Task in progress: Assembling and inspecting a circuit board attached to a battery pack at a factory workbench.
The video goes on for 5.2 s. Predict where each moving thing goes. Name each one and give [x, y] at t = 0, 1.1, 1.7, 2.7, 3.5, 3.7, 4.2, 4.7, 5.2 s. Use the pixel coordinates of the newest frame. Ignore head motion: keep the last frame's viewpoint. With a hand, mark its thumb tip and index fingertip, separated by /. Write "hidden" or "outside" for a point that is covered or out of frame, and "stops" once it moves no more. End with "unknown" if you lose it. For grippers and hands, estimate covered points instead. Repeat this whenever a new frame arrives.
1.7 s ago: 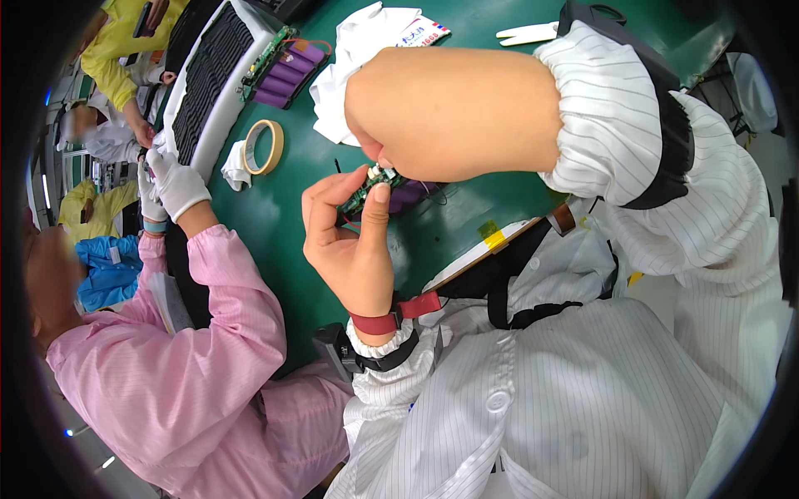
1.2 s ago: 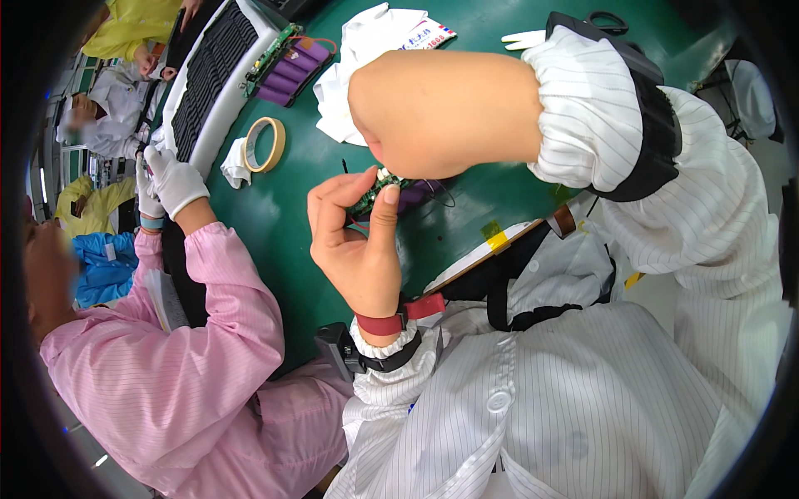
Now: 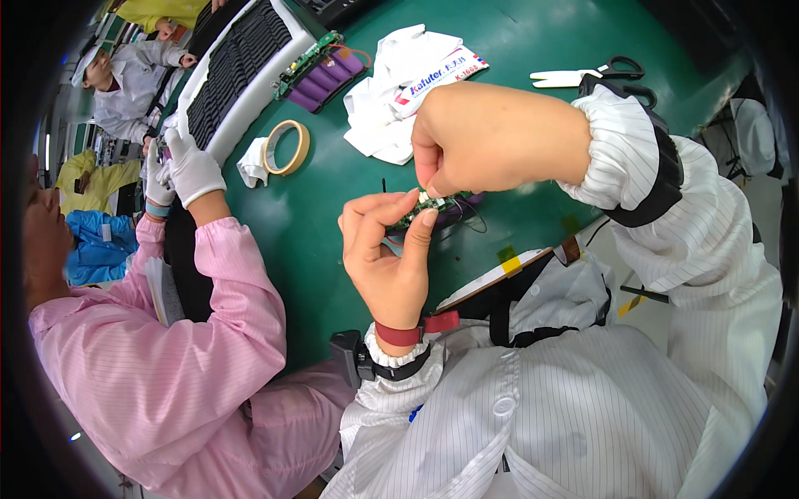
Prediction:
purple battery pack with green circuit board: [433, 211] [447, 207] [447, 214] [432, 225] [448, 218] [450, 216] [440, 211] [438, 206] [439, 215]
left hand: [428, 212]/[413, 196] [430, 224]/[419, 200] [435, 228]/[423, 208] [428, 224]/[421, 219] [451, 221]/[442, 216] [451, 220]/[443, 216] [433, 225]/[412, 193] [431, 220]/[421, 194] [434, 212]/[428, 198]
right hand: [446, 184]/[448, 179] [494, 208]/[489, 190] [476, 225]/[476, 214] [458, 214]/[452, 202] [467, 201]/[463, 198] [468, 202]/[462, 196] [517, 189]/[514, 175] [475, 208]/[473, 195] [484, 206]/[482, 198]

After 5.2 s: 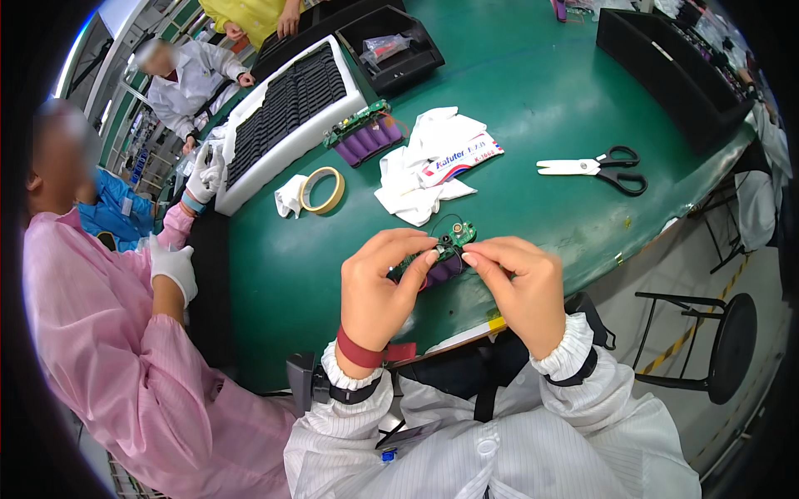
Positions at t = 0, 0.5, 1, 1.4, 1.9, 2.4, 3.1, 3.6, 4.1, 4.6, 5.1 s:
purple battery pack with green circuit board: [436, 259] [431, 257] [431, 253] [430, 256] [430, 256] [433, 254] [429, 255] [444, 251] [435, 232] [433, 240] [428, 246]
left hand: [432, 257]/[429, 245] [431, 252]/[429, 245] [427, 248]/[422, 242] [426, 248]/[419, 244] [425, 248]/[419, 239] [433, 254]/[425, 239] [429, 254]/[425, 242] [451, 253]/[440, 248] [446, 233]/[432, 219] [439, 238]/[420, 231] [431, 246]/[412, 240]
right hand: [474, 256]/[474, 251] [458, 262]/[467, 257] [455, 258]/[461, 255] [454, 264]/[461, 259] [445, 270]/[451, 267] [445, 274]/[452, 273] [451, 262]/[458, 258] [465, 262]/[471, 262] [458, 246]/[464, 243] [468, 253]/[468, 248] [449, 257]/[451, 257]

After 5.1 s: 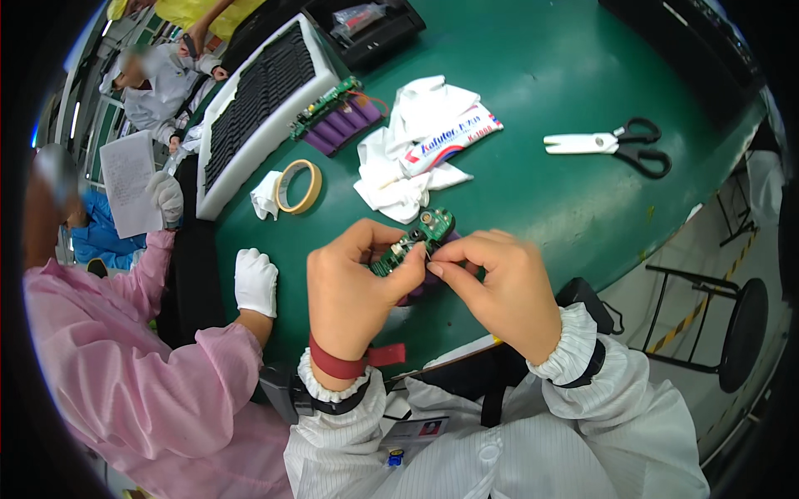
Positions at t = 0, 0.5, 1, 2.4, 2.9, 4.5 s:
left hand: [417, 253]/[395, 246] [391, 251]/[384, 240] [419, 251]/[389, 246] [418, 212]/[398, 219] [421, 237]/[399, 222] [421, 254]/[399, 238]
right hand: [440, 267]/[443, 265] [438, 266]/[442, 266] [434, 269]/[439, 268] [427, 236]/[428, 242] [441, 255]/[430, 249] [438, 264]/[461, 223]

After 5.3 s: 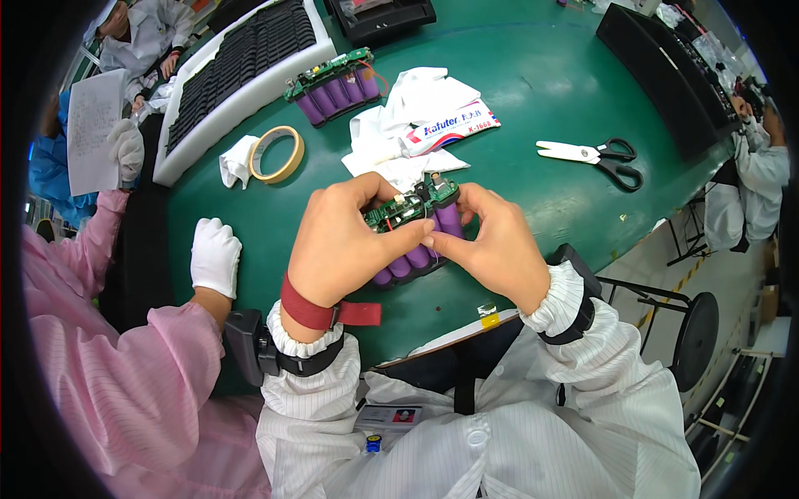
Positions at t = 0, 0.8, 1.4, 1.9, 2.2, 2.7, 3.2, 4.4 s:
purple battery pack with green circuit board: [413, 235] [415, 234] [408, 239] [408, 241] [409, 240] [416, 243] [434, 237] [409, 243]
strip of yellow tape: [488, 316] [488, 316] [488, 316] [489, 313] [490, 316] [489, 322] [521, 315] [435, 289]
left hand: [418, 226]/[386, 213] [425, 216]/[390, 211] [410, 221]/[381, 218] [409, 224]/[380, 220] [411, 223]/[383, 218] [432, 229]/[394, 219] [446, 234]/[411, 220] [428, 215]/[396, 218]
right hand: [422, 240]/[451, 215] [429, 245]/[455, 215] [434, 449]/[423, 433] [487, 324]/[478, 319] [489, 324]/[486, 334] [505, 315]/[511, 324] [534, 303]/[547, 309] [470, 283]/[474, 286]

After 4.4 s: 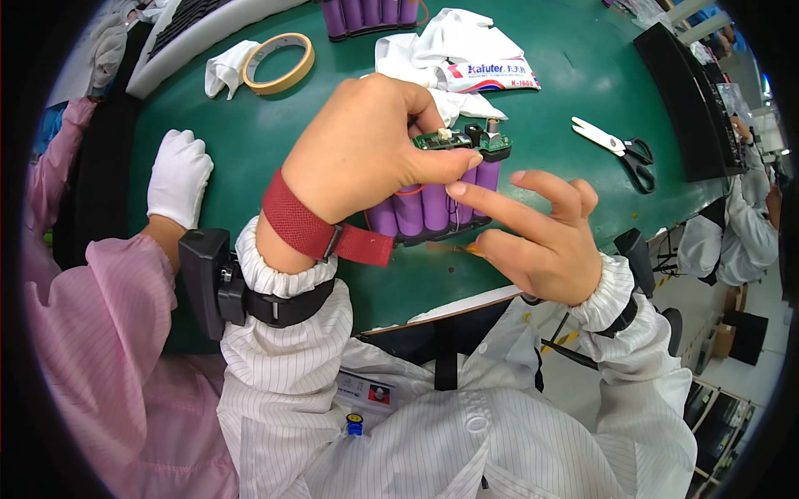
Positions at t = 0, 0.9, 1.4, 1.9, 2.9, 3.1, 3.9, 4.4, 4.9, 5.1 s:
strip of yellow tape: [468, 248] [457, 211] [446, 196] [436, 199] [436, 193] [435, 191] [436, 188] stops
left hand: [468, 159]/[426, 154] [454, 164]/[424, 149] [457, 166]/[428, 153] [453, 167]/[427, 153] [460, 167]/[427, 157] [459, 165]/[426, 157] [460, 159]/[430, 153] [462, 133]/[426, 153] [423, 183]/[420, 152] [413, 187]/[419, 153]
right hand: [487, 247]/[496, 252] [481, 226]/[495, 210] [475, 211]/[493, 197] [471, 214]/[490, 196] [472, 193]/[496, 180] [475, 190]/[498, 178] [468, 179]/[493, 168] [468, 180]/[491, 178] stops

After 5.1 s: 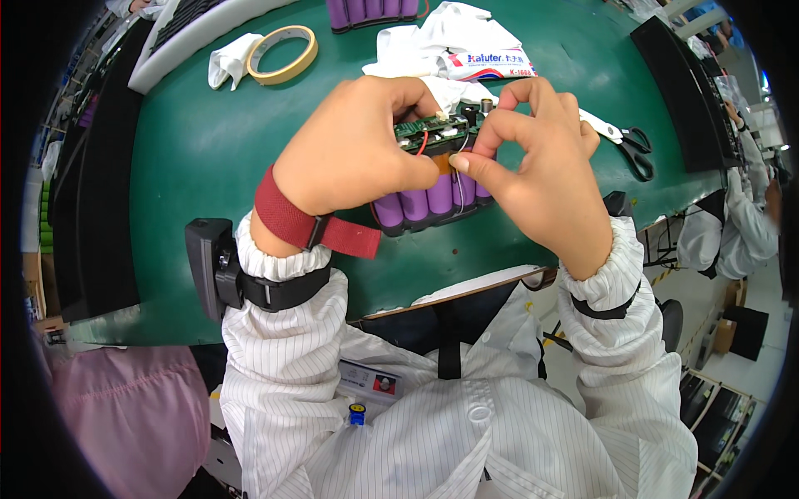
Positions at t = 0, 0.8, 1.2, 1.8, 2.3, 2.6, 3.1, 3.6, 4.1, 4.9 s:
purple battery pack with green circuit board: [432, 170] [439, 164] [442, 165] [443, 162] [446, 159] [445, 165] [448, 164] [445, 166] stops
strip of yellow tape: [444, 163] [459, 159] [469, 163] [466, 167] [468, 166] [465, 170] [463, 170] [465, 170] [458, 170] [446, 170]
left hand: [417, 169]/[421, 137] [438, 171]/[420, 136] [439, 165]/[417, 130] [443, 163]/[416, 130] [440, 164]/[414, 133] [438, 171]/[419, 135] [446, 165]/[423, 135] [444, 170]/[421, 136] [443, 169]/[416, 137] [437, 175]/[416, 136]
right hand: [465, 167]/[490, 165] [475, 170]/[495, 169] [488, 181]/[494, 168] [487, 184]/[493, 182] [491, 180]/[497, 177] [494, 182]/[501, 180] [518, 169]/[524, 150] [480, 184]/[490, 181] [476, 177]/[490, 177] [462, 187]/[497, 157]

